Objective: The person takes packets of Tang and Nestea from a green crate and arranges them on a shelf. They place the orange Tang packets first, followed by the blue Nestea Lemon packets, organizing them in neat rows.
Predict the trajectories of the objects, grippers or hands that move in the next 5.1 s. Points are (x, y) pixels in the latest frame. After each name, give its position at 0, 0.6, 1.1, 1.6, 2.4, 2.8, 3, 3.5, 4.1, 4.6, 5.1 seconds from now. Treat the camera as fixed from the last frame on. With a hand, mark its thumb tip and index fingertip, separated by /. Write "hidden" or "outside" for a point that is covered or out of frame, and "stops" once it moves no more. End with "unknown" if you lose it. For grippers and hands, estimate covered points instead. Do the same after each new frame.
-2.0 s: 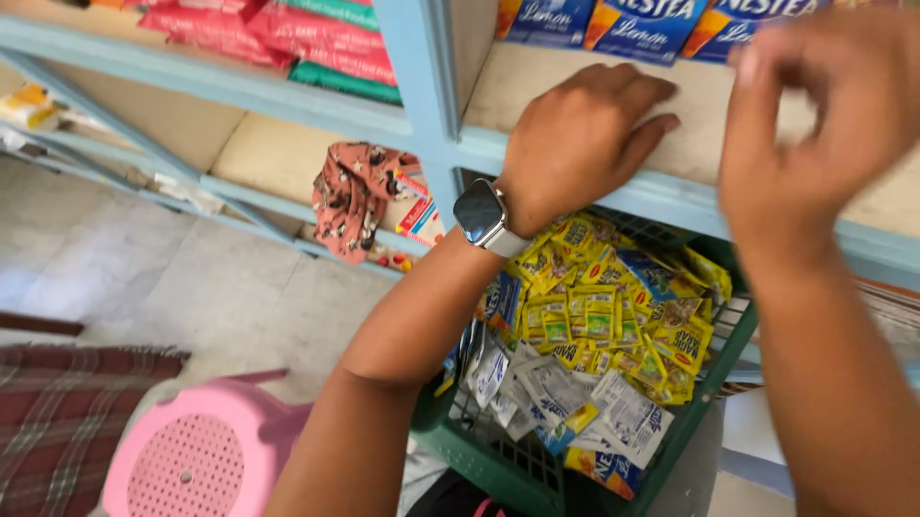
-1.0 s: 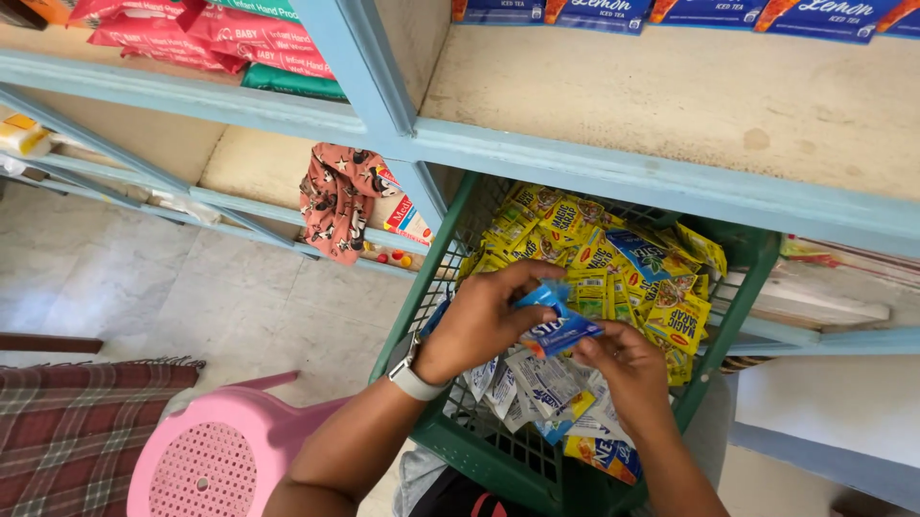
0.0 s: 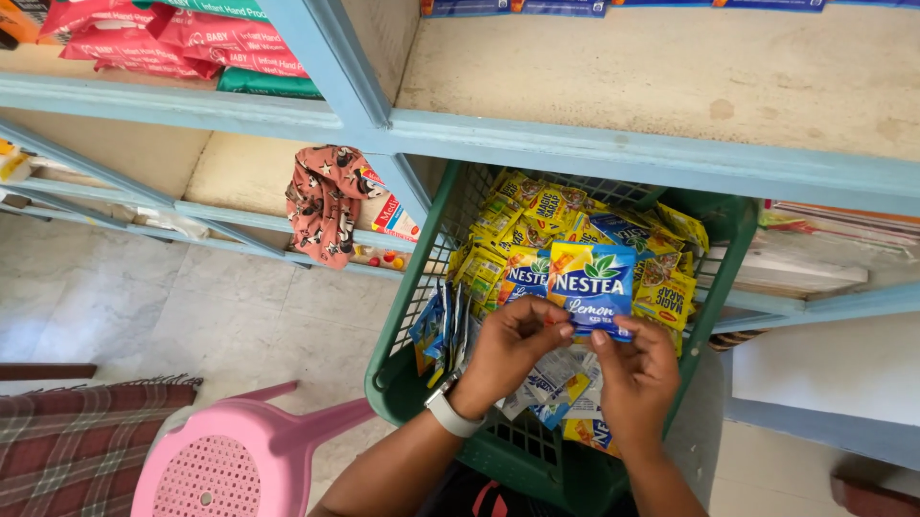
blue Nestea Lemon packet: (591, 292) (601, 297) (566, 283) (568, 305) (579, 355) (581, 357) (579, 354) (574, 352) (575, 350) (631, 332) (612, 305)
left hand: (563, 328)/(559, 318) (570, 347)/(576, 324) (543, 325)/(542, 304) (550, 335)/(547, 325) (562, 357)/(563, 338) (559, 355)/(562, 340) (557, 354)/(563, 341) (556, 357)/(554, 346) (537, 353)/(530, 342) (559, 370)/(549, 339) (550, 316)/(537, 306)
right hand: (600, 339)/(623, 334) (607, 354)/(615, 331) (646, 345)/(661, 330) (572, 357)/(585, 330) (599, 360)/(603, 346) (584, 361)/(590, 339) (581, 356)/(587, 338) (580, 353)/(590, 347) (620, 366)/(632, 340) (655, 335)/(660, 289) (588, 366)/(660, 274)

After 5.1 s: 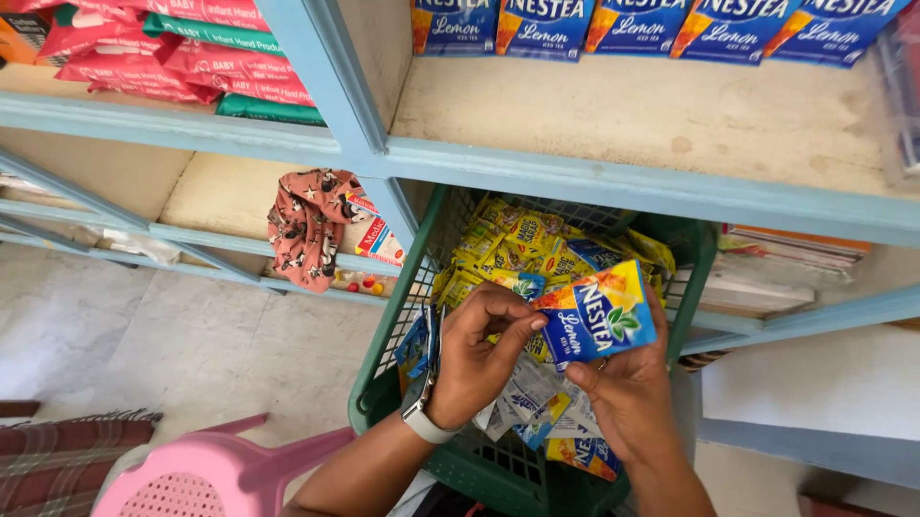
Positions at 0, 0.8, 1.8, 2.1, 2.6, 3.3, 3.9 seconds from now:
blue Nestea Lemon packet: (595, 313) outside outside outside outside stops
blue Nestea Lemon packet: (523, 286) (523, 286) (523, 286) (523, 286) (523, 286) (543, 308) (554, 321)
left hand: (539, 322)/(526, 313) (621, 99)/(628, 76) (621, 124)/(611, 92) (623, 123)/(612, 86) (621, 119)/(612, 90) (563, 295)/(576, 282) (546, 330)/(541, 305)
right hand: (573, 371)/(637, 286) (679, 58)/outside outside (691, 1)/outside outside (574, 357)/(583, 330) (559, 358)/(578, 323)

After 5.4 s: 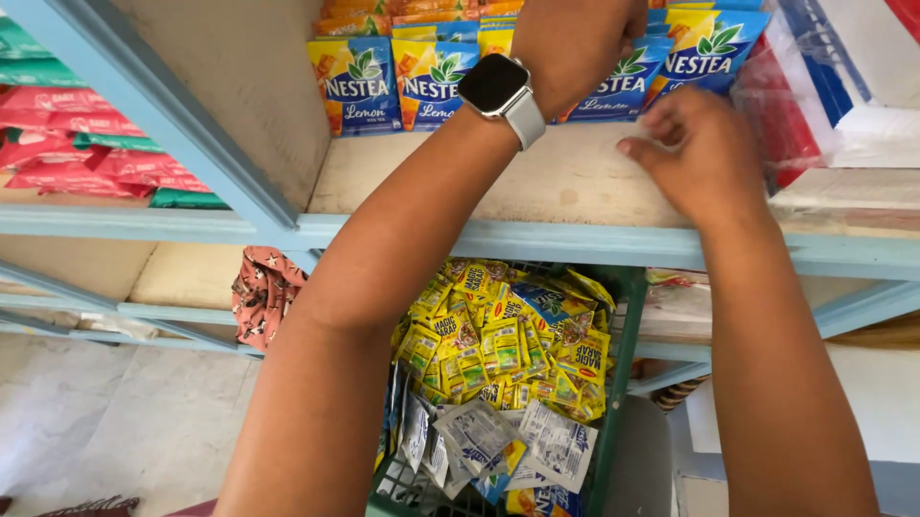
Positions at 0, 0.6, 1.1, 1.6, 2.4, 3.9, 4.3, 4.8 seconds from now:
blue Nestea Lemon packet: (618, 80) (627, 77) (636, 75) (623, 77) stops
blue Nestea Lemon packet: (545, 303) (545, 303) (545, 303) (538, 307) (525, 314) (659, 95) (731, 73) (724, 69)
right hand: (626, 149)/(657, 125) (594, 171)/(621, 112) (597, 170)/(611, 113) (668, 142)/(669, 125) (539, 349)/(536, 331) (704, 158)/(764, 134) (623, 174)/(659, 121) (598, 181)/(643, 114)

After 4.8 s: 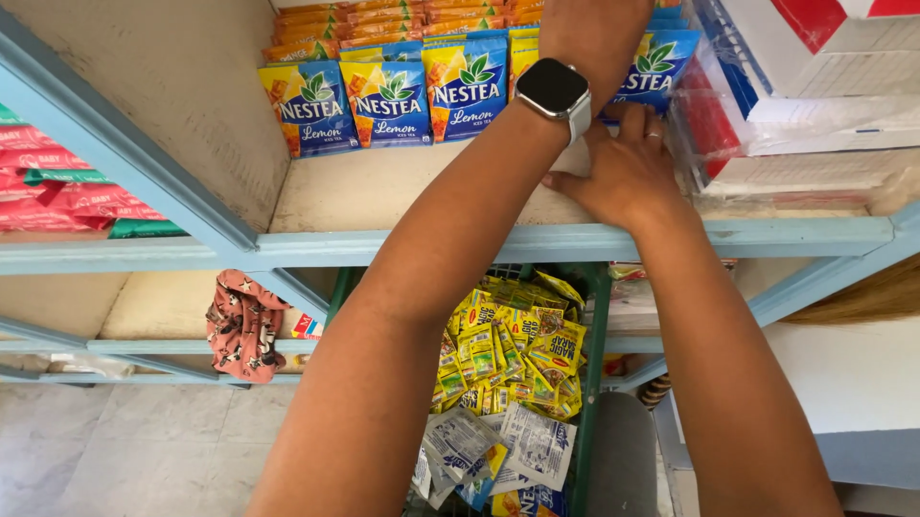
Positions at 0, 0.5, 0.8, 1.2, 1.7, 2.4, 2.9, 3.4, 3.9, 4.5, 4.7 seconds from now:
blue Nestea Lemon packet: (460, 442) (460, 442) (460, 442) (460, 442) (460, 442) (460, 442) (460, 442) (460, 442) (447, 442) (456, 420) (465, 411)
left hand: (622, 12)/(627, 2) (602, 49)/(623, 4) (568, 95)/(580, 67) (576, 96)/(589, 65) (576, 108)/(591, 73) (572, 120)/(580, 92) (575, 120)/(583, 97) (485, 320)/(488, 308) (424, 475)/(437, 434) (427, 397)/(427, 396) (425, 405)/(424, 401)
right hand: (549, 185)/(587, 118) (557, 169)/(611, 77) (561, 175)/(612, 76) (564, 170)/(601, 99) (564, 172)/(601, 112) (567, 162)/(611, 118) (577, 160)/(606, 118) (585, 259)/(595, 259) (462, 457)/(455, 434) (463, 448)/(468, 413) (459, 427)/(464, 395)

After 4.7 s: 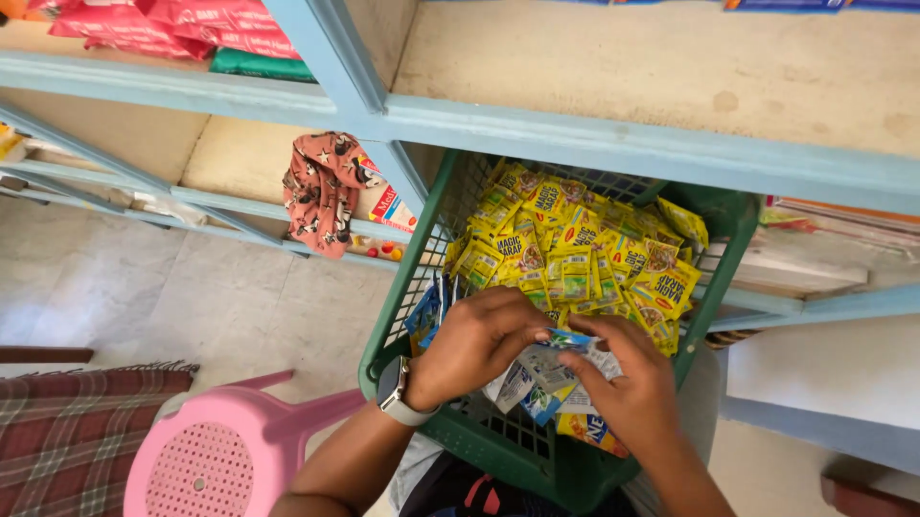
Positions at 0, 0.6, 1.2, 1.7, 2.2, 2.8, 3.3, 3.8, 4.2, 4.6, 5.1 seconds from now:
blue Nestea Lemon packet: (569, 340) outside outside outside outside outside outside stops
left hand: (540, 329)/(539, 325) (525, 31)/outside outside outside outside outside (498, 1)/outside (505, 5)/(499, 13) (504, 111)/(518, 75) (455, 347)/(478, 327) (484, 346)/(481, 339)
right hand: (563, 355)/(575, 324) outside outside outside outside outside outside outside outside (523, 363)/(528, 354) (555, 355)/(545, 345)

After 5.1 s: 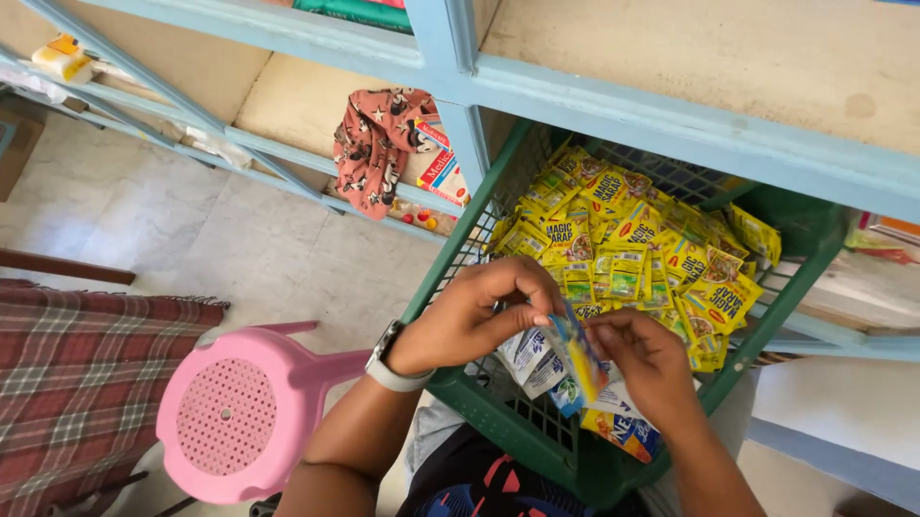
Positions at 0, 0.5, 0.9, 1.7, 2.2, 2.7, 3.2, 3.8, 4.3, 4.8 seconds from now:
blue Nestea Lemon packet: (578, 353) (838, 192) outside outside outside outside outside outside outside hidden
left hand: (540, 315)/(540, 307) (701, 216)/(730, 101) outside outside outside outside outside outside outside unknown
right hand: (601, 335)/(591, 323) (754, 238)/(805, 198) outside outside outside outside outside outside outside (739, 319)/(754, 315)

